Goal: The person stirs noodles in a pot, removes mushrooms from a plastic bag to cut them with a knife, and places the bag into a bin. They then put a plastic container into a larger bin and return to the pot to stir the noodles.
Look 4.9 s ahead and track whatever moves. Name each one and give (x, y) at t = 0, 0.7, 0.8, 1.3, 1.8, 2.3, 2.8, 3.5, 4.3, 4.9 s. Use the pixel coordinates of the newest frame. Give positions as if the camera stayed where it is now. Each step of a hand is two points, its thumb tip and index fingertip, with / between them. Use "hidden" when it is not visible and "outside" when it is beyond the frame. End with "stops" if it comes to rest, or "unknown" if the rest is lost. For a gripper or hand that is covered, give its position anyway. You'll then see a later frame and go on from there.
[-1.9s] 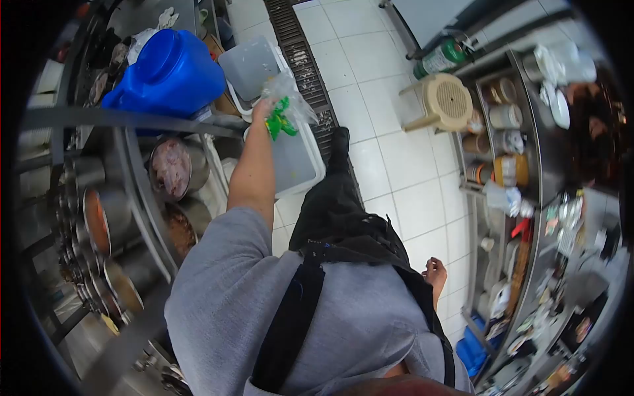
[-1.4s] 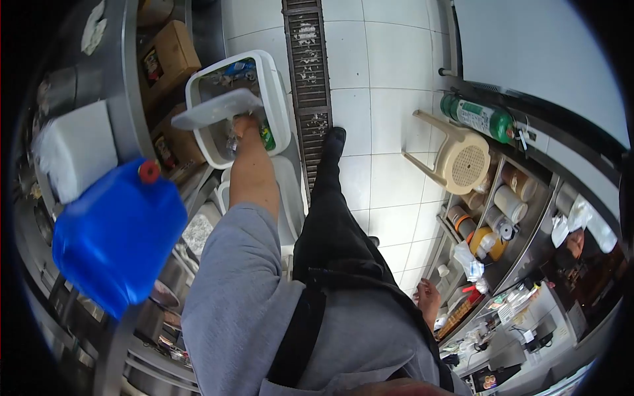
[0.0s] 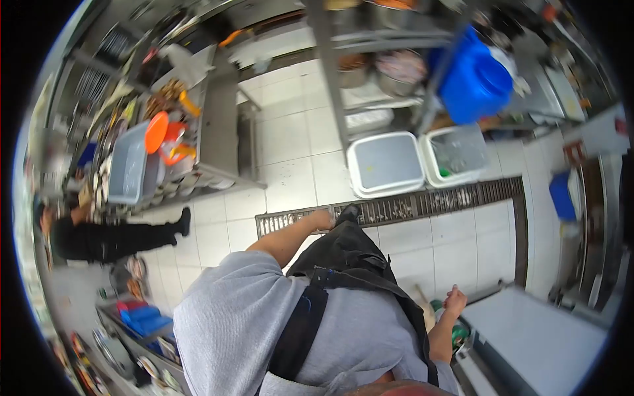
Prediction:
left hand: (333, 222)/(331, 215) (251, 149)/(251, 145) (248, 125)/(249, 121) (242, 73)/(243, 75) (244, 46)/(245, 49) (240, 22)/(240, 25) (226, 40)/(226, 43) (222, 35)/(221, 38) stops
right hand: (454, 283)/(447, 292) (323, 163)/(330, 167) (309, 152)/(315, 155) (294, 70)/(298, 72) (262, 12)/(266, 13) (295, 13)/(299, 15) outside outside stops

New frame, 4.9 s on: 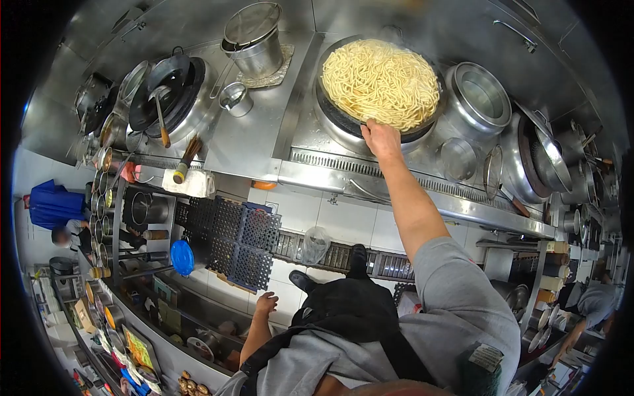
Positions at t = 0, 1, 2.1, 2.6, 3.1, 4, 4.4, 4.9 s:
clear plastic bag: (315, 246) (315, 246) (317, 243) (247, 271) (180, 340) (216, 357) (232, 388) outside
left hand: (277, 297)/(274, 291) (275, 308)/(272, 304) (312, 247)/(311, 244) (246, 298)/(236, 285) (185, 371)/(175, 367) (214, 377)/(223, 378) outside outside
right hand: (363, 124)/(371, 127) (356, 240)/(359, 239) (365, 295)/(366, 284) (272, 266)/(275, 249) (163, 329)/(157, 329) (194, 352)/(181, 346) (211, 387)/(201, 385) outside

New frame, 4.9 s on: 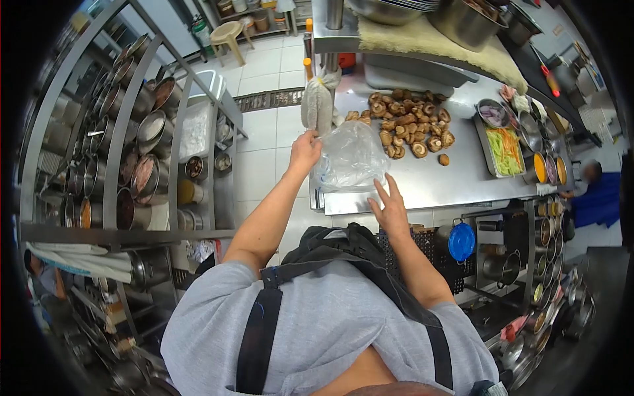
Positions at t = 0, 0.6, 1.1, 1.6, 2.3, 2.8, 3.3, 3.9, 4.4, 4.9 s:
clear plastic bag: (351, 158) (346, 162) (346, 162) (346, 162) (346, 162) (346, 162) (346, 162) (346, 162) (346, 162) (371, 279)
left hand: (319, 140)/(314, 131) (291, 154)/(286, 148) (279, 185)/(276, 179) (256, 202)/(255, 196) (242, 183)/(244, 176) (253, 191)/(255, 184) (259, 191)/(262, 184) (333, 181)/(341, 176) (394, 215)/(410, 206) (381, 198)/(396, 181)
right hand: (372, 197)/(378, 178) (382, 202)/(382, 195) (425, 182)/(418, 156) (245, 211)/(258, 152) unknown

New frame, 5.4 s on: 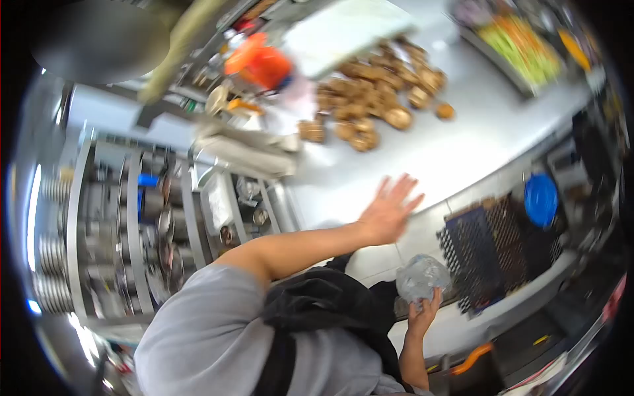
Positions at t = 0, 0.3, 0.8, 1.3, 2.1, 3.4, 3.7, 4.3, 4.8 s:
clear plastic bag: (423, 279) (314, 278) (198, 182) (210, 109) (200, 79) (162, 146) (162, 163) (163, 186) hidden
left hand: (403, 221)/(421, 194) (310, 249)/(326, 233) (166, 165)/(168, 160) (184, 121)/(185, 119) (190, 146)/(192, 148) (173, 176)/(176, 178) (169, 179)/(171, 181) (169, 164)/(173, 165) (138, 169)/(142, 172)
right hand: (416, 301)/(421, 300) (302, 303)/(308, 302) (172, 173)/(174, 169) (191, 96)/(193, 95) (185, 76)/(187, 74) (152, 146)/(152, 144) (153, 164)/(154, 165) (155, 186)/(156, 187) (176, 183)/(176, 185)

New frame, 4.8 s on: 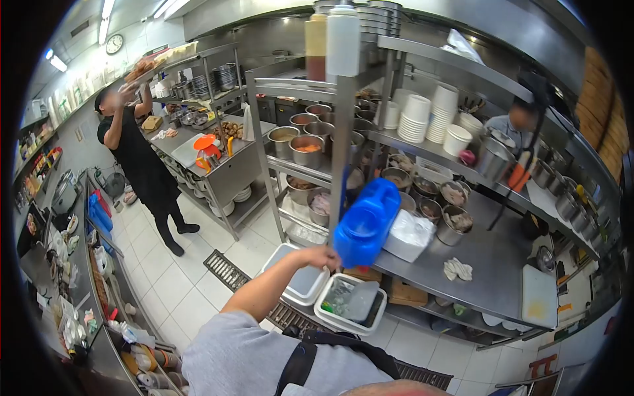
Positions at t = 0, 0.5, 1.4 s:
left hand: (337, 264)/(338, 263) (296, 184)/(308, 179) (311, 270)/(321, 265)
right hand: (393, 386)/(398, 387) (370, 362)/(377, 364) (369, 352)/(375, 352)

